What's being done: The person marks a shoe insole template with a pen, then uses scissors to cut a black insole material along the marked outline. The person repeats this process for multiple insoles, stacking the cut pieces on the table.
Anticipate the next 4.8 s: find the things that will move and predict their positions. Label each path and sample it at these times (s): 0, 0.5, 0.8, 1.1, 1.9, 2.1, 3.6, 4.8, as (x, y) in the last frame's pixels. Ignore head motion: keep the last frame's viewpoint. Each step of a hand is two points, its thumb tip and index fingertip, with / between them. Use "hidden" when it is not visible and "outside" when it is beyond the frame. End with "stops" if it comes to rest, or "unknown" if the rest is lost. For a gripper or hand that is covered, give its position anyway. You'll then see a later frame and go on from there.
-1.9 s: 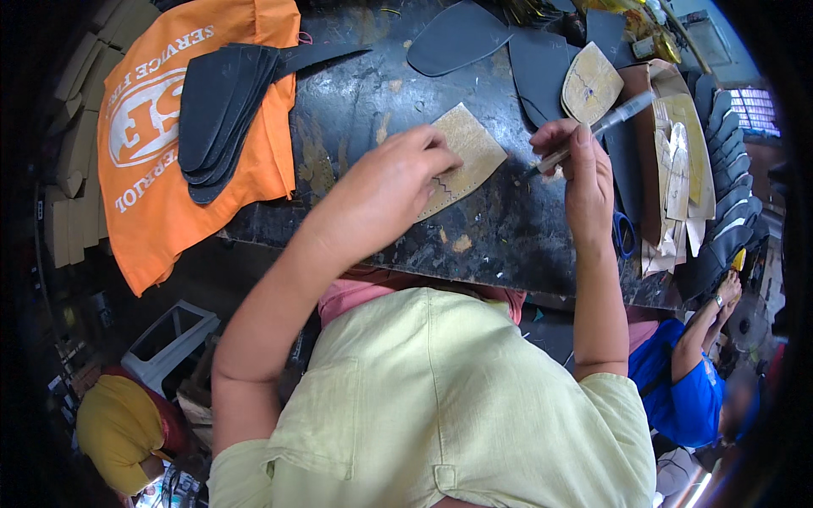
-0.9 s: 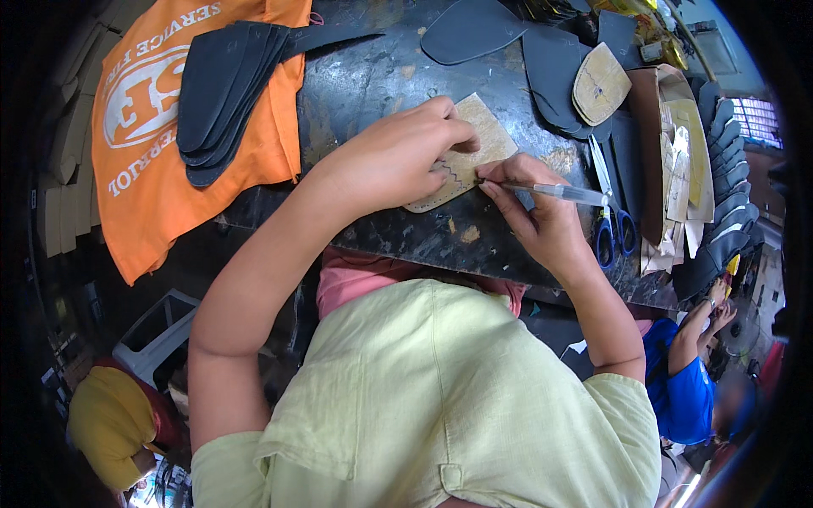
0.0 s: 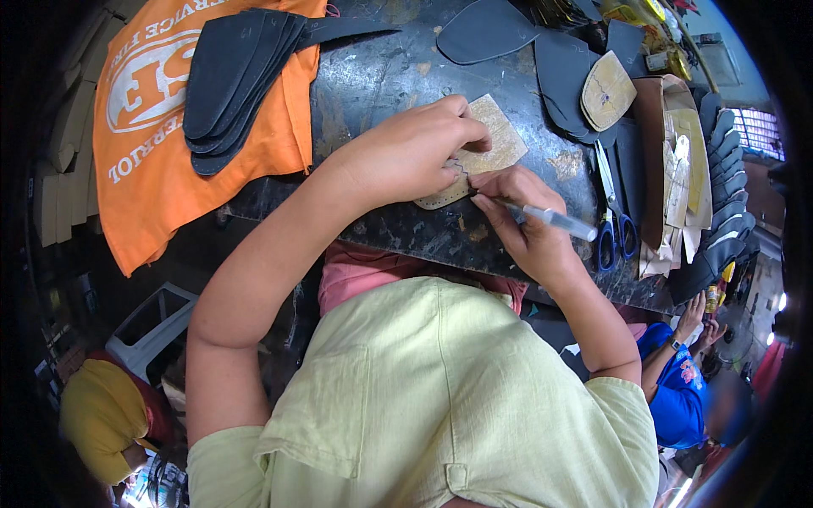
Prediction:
clear ballpoint pen: (536, 213) (539, 167) (541, 170) (536, 165) (512, 214) (509, 211) (498, 197) (503, 184)
left hand: (450, 166)/(480, 143) (439, 180)/(482, 147) (435, 180)/(481, 148) (436, 181)/(482, 146) (428, 180)/(484, 146) (429, 180)/(485, 145) (438, 155)/(477, 138) (420, 184)/(477, 127)
right hand: (482, 192)/(487, 187) (483, 179)/(484, 177) (478, 188)/(483, 178) (475, 190)/(484, 182) (456, 207)/(463, 203) (443, 210)/(452, 197) (433, 185)/(439, 177) (439, 174)/(442, 158)

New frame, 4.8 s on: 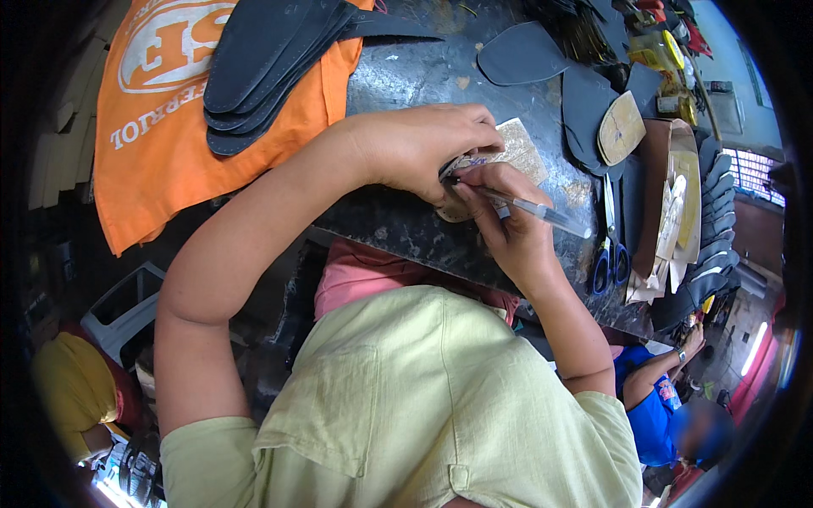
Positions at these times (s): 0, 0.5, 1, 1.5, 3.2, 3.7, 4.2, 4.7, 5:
clear ballpoint pen: (523, 206) (543, 165) (546, 175) (552, 153) (561, 140) (562, 147) (530, 131) (654, 138) (615, 155)
tan insole template with purple scribble: (493, 163) (480, 175) (477, 174) (479, 179) (484, 169) (485, 169) (486, 169) (577, 123) (564, 183)
black insole piece: hidden hidden hidden hidden hidden hidden hidden (482, 161) (469, 144)
left hand: (439, 194)/(501, 147) (437, 189)/(513, 129) (444, 183)/(521, 123) (444, 186)/(517, 119) (469, 227)/(477, 210) (466, 225)/(478, 204) (429, 182)/(460, 156) (461, 167)/(460, 108) (445, 160)/(443, 100)
right hand: (463, 188)/(469, 173) (479, 172)/(484, 158) (483, 168)/(487, 164) (496, 155)/(495, 149) (505, 143)/(505, 140) (507, 144)/(509, 146) (522, 163)/(545, 145) (609, 146)/(606, 129) (591, 183)/(600, 165)

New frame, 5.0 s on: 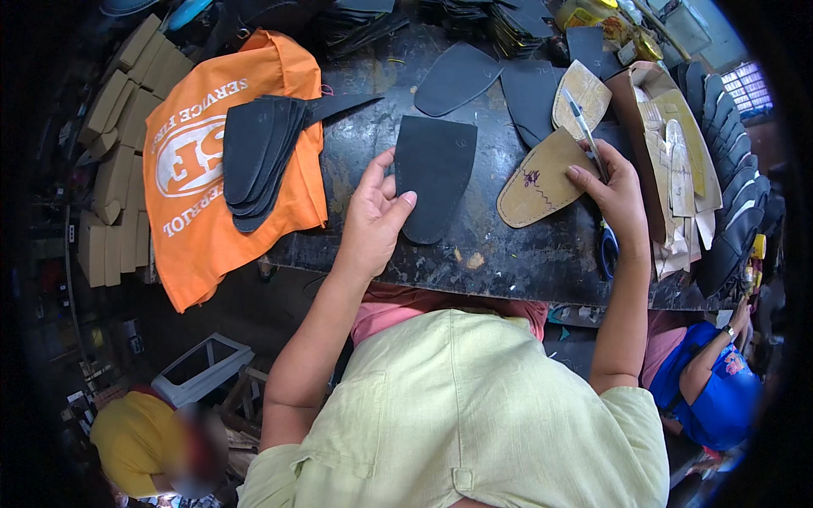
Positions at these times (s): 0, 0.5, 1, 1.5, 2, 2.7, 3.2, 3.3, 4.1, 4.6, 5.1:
clear ballpoint pen: (584, 131) (572, 128) (562, 134) (552, 150) (558, 151) (640, 106) (483, 117) (473, 125) (467, 135) (478, 133) (474, 132)
tan insole template with purple scribble: (546, 178) (540, 181) (529, 186) (517, 194) (515, 194) (589, 150) (466, 188) (461, 193) stops
black insole piece: (433, 175) (422, 167) (416, 165) (267, 116) (249, 144) stops
black insole piece: (456, 80) (456, 80) (456, 80) (456, 80) (452, 75) (456, 200) (447, 191) hidden hidden hidden hidden
left hand: (415, 195)/(401, 146) (396, 195)/(389, 142) (392, 182)/(378, 133) (287, 115)/(266, 78) (439, 91)/(416, 67) (420, 248)/(411, 207) (435, 260)/(411, 197) (436, 262)/(408, 193) (433, 259)/(406, 199) stops
right hand: (569, 168)/(576, 147) (571, 160)/(574, 142) (557, 167)/(565, 146) (546, 180)/(556, 156) (538, 187)/(550, 163) (634, 145)/(639, 127) (496, 152)/(498, 133) (486, 159)/(488, 142) (482, 165)/(492, 146) (487, 168)/(496, 150) (481, 170)/(491, 149)

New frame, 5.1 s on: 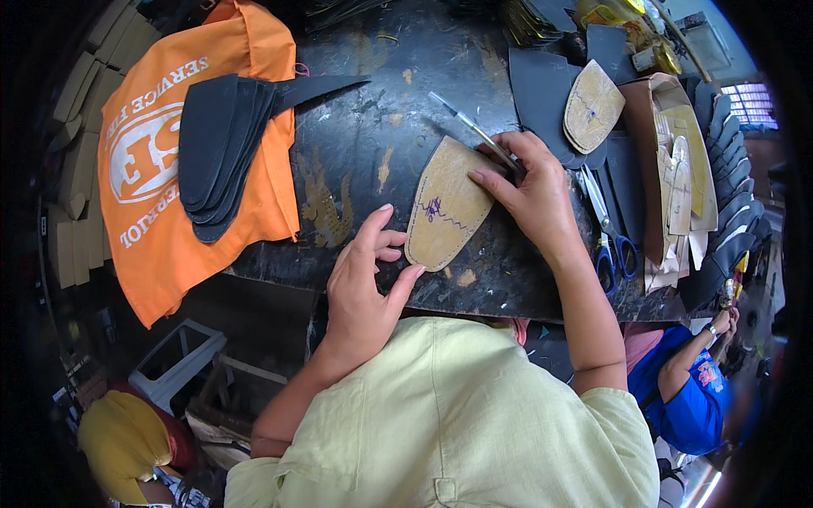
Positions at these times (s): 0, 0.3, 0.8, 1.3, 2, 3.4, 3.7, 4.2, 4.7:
clear ballpoint pen: (473, 127) (468, 134) (466, 129) (468, 128) (466, 133) (547, 234) (543, 227) (558, 214) (552, 227)
left hand: (417, 271)/(385, 206) (415, 271)/(383, 206) (410, 267)/(385, 208) (415, 265)/(404, 216) (411, 265)/(419, 245) (427, 233)/(469, 205) (430, 234)/(467, 213) (435, 236)/(467, 217) (437, 236)/(467, 214)
right hand: (477, 173)/(489, 148) (477, 174)/(488, 150) (476, 168)/(490, 145) (476, 168)/(488, 146) (475, 171)/(485, 143) (497, 246)/(498, 237) (493, 237)/(499, 227) (507, 218)/(515, 211) (498, 227)/(509, 223)

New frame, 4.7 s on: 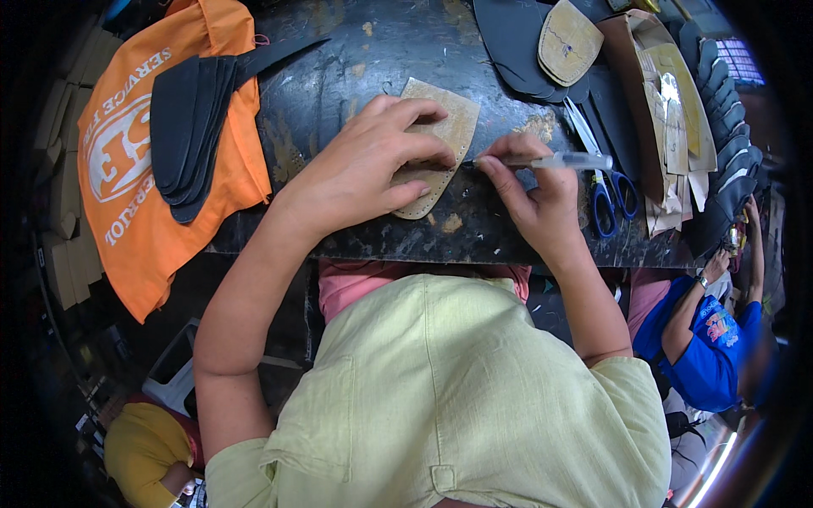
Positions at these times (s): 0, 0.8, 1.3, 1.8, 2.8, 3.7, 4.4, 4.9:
clear ballpoint pen: (539, 161) (525, 181) (541, 150) (552, 126) (529, 147) (519, 180) (513, 156) (505, 171)
left hand: (417, 184)/(446, 157) (423, 192)/(445, 158) (416, 190)/(445, 156) (416, 192)/(438, 137) (418, 193)/(440, 140) unknown
right hand: (481, 167)/(491, 161) (457, 196)/(468, 187) (480, 162)/(491, 152) (488, 143)/(495, 132) (473, 149)/(481, 142) (460, 175)/(465, 166) (454, 184)/(462, 180) (446, 199)/(455, 188)

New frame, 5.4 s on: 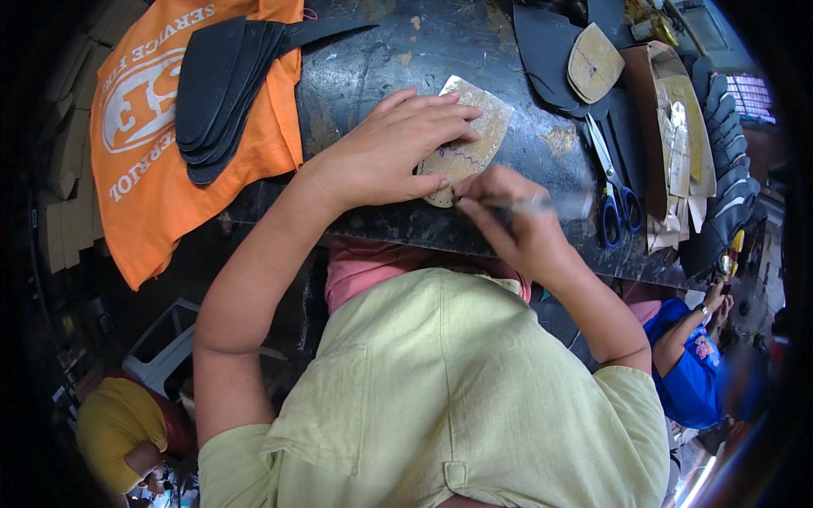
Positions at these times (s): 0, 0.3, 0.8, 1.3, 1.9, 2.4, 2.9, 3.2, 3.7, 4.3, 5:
clear ballpoint pen: (523, 204) (517, 215) (515, 197) (514, 154) (504, 180) (502, 171) (499, 189) (500, 176) (504, 146) (516, 125) (513, 124)
right hand: (468, 193)/(476, 188) (463, 202)/(471, 198) (456, 206)/(466, 197) (451, 200)/(462, 190) (440, 194)/(457, 188) (441, 191)/(452, 183) (443, 188)/(446, 176) (440, 178)/(445, 166) (448, 161)/(454, 151) (453, 143)/(463, 136) (454, 142)/(454, 138)

